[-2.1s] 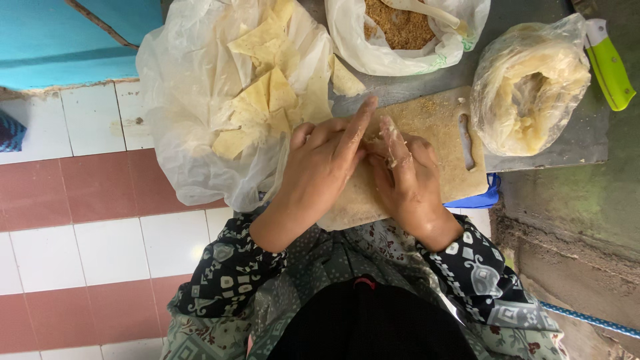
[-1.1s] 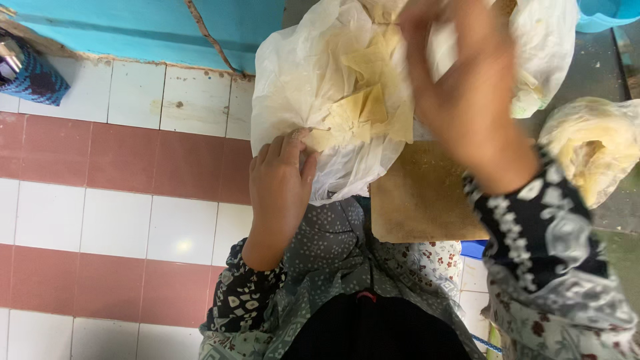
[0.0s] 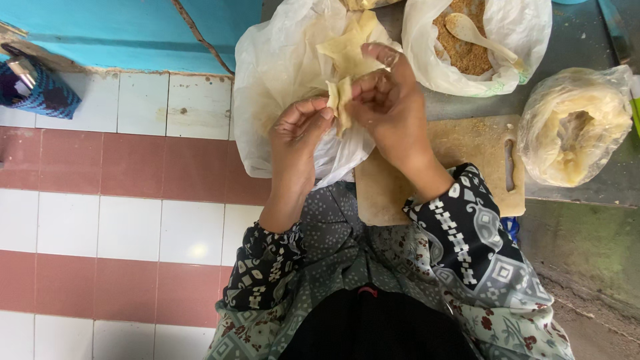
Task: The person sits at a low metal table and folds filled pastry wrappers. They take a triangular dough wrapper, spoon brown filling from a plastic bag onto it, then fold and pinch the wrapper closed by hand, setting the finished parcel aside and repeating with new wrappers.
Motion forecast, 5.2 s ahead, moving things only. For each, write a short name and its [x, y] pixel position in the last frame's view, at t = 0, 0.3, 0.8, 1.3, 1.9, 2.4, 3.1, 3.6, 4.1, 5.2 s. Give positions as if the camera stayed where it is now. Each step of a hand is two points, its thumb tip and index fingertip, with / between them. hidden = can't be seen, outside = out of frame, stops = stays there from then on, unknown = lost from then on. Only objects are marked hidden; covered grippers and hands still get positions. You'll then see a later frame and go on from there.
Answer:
pale dough wrapper: [339, 102] [324, 97] [318, 105] [338, 117] [429, 204] hidden hidden hidden hidden hidden
pale dough wrapper: hidden hidden hidden hidden hidden hidden [352, 112] [353, 124] [315, 142] hidden
left hand: [326, 112]/[326, 103] [284, 105]/[282, 94] [292, 112]/[292, 94] [347, 139]/[303, 84] [415, 203]/[415, 188] [321, 124]/[316, 110] [335, 133]/[331, 124] [344, 137]/[339, 123] [301, 150]/[292, 115] [346, 140]/[345, 124]
right hand: [349, 108]/[367, 51] [381, 86]/[403, 40] [342, 106]/[350, 46] [363, 125]/[384, 61] [438, 202]/[442, 145] [360, 90]/[356, 33] [370, 113]/[383, 72] [371, 137]/[386, 97] [359, 121]/[381, 67] [387, 120]/[421, 64]

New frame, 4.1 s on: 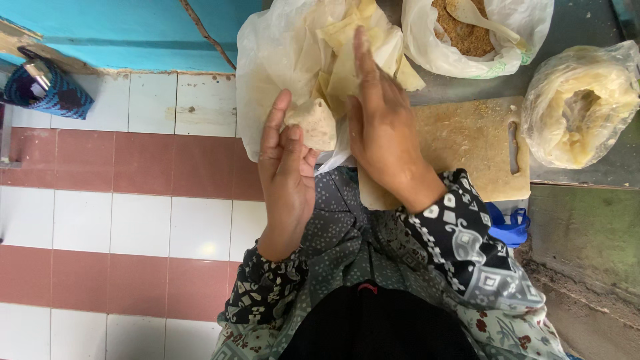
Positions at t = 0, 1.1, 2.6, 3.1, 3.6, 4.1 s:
triangular dough wrapper: hidden [363, 100] [438, 214] [451, 168] [428, 159] [428, 159]
left hand: [299, 132]/[290, 97] [344, 121]/[342, 104] [426, 204]/[426, 179] [446, 152]/[459, 122] [378, 105]/[372, 79] [335, 82]/[336, 73]
right hand: [357, 102]/[377, 44] [385, 102]/[419, 43] [461, 210]/[503, 167] [486, 133]/[516, 105] [409, 82]/[409, 31] [484, 134]/[516, 78]

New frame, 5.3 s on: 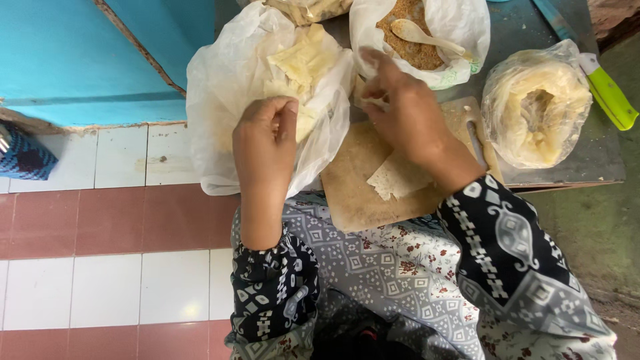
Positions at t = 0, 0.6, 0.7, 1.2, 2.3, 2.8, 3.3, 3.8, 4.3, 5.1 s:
pale wrapper scrap: [366, 97] [364, 103] [363, 115] [290, 104] [250, 133] [232, 105] hidden hidden hidden hidden
thin dough wrapper strip: hidden hidden hidden hidden hidden [292, 123] [299, 93] [294, 97] [262, 89] [289, 96]
left hand: [297, 101]/[295, 100] [357, 114]/[359, 100] [353, 114]/[358, 102] [266, 104]/[267, 94] [229, 127]/[232, 131] [211, 105]/[208, 93] [264, 104]/[260, 83] [265, 108]/[274, 83] [259, 94]/[251, 75] [274, 105]/[265, 83]
right hand: [371, 104]/[370, 50] [374, 105]/[387, 56] [377, 103]/[387, 58] [330, 84]/[335, 39] [282, 127]/[251, 84] [303, 125]/[284, 111] [303, 69]/[299, 56] [311, 65]/[300, 39] [326, 94]/[315, 33] [295, 83]/[302, 22]

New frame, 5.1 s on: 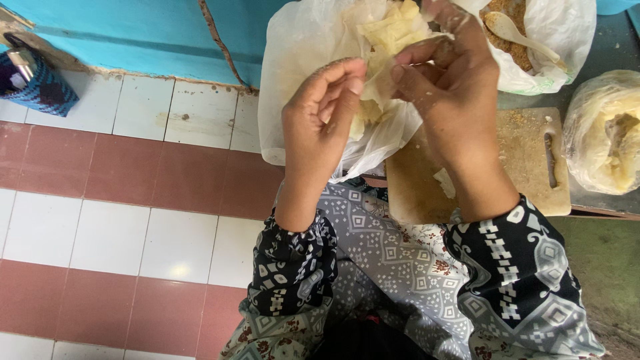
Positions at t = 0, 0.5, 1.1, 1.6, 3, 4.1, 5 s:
small torn wrapper piece: hidden hidden hidden [410, 95] [384, 99] [509, 173] [471, 215]
thin dough wrapper strip: [378, 80] [338, 104] hidden hidden hidden hidden hidden
left hand: [359, 87]/[353, 62] [322, 89]/[325, 69] [343, 100]/[350, 86] [394, 93]/[392, 57] [378, 92]/[373, 73] [380, 123]/[377, 81] [461, 218]/[461, 191]
right hand: [390, 68]/[416, 3] [400, 64]/outside [419, 56]/[443, 12] [427, 64]/[437, 8] [395, 93]/[421, 10] [519, 180]/[563, 130] [493, 219]/[518, 182]

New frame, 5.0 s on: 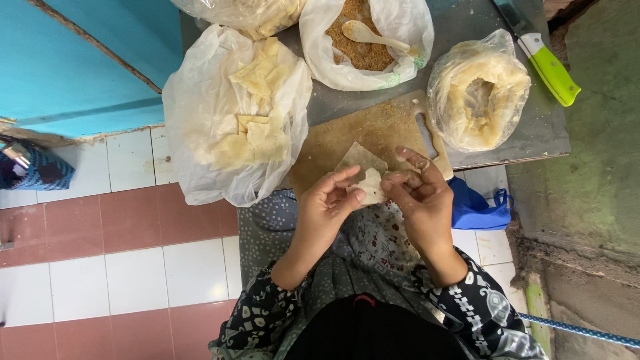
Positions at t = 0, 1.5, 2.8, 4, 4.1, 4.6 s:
cream plastic spoon: [376, 38] [376, 38] [376, 35] [404, 30] [405, 33] [412, 80]
left hand: [359, 192]/[358, 170] [353, 199]/[351, 174] [350, 177]/[344, 168] [344, 174]/[338, 157] [344, 174]/[337, 155] [346, 175]/[337, 151]
right hand: [385, 186]/[401, 149] [461, 139]/[440, 141] [394, 32]/outside [432, 17]/outside [434, 20]/outside [448, 67]/[458, 36]

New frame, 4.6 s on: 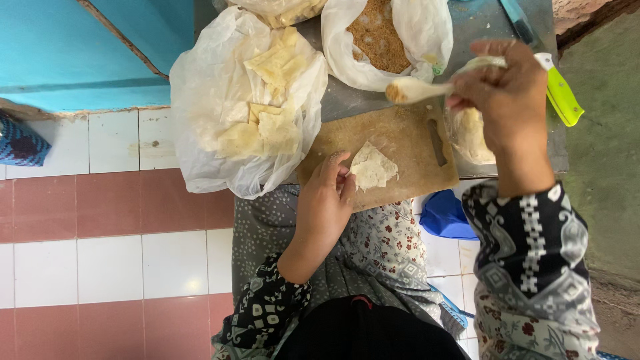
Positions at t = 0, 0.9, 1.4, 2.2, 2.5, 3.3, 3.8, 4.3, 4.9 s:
cream plastic spoon: [425, 89] [401, 168] [399, 169] [383, 34] stops
left hand: [352, 178]/[346, 153] [355, 178]/[348, 150] [357, 177]/[350, 149] [361, 179]/[356, 148] [361, 180]/[357, 150] [357, 190]/[359, 177] [358, 185]/[359, 172] [365, 178]/[358, 171] [356, 181]/[359, 169]
right hand: [463, 80]/[476, 51] [423, 173]/[430, 142] [426, 171]/[434, 143] [405, 138]/[440, 76] [388, 167]/[421, 109] [395, 194]/[383, 160] [379, 175]/[411, 127] [374, 173]/[399, 123] [397, 176]/[416, 132]

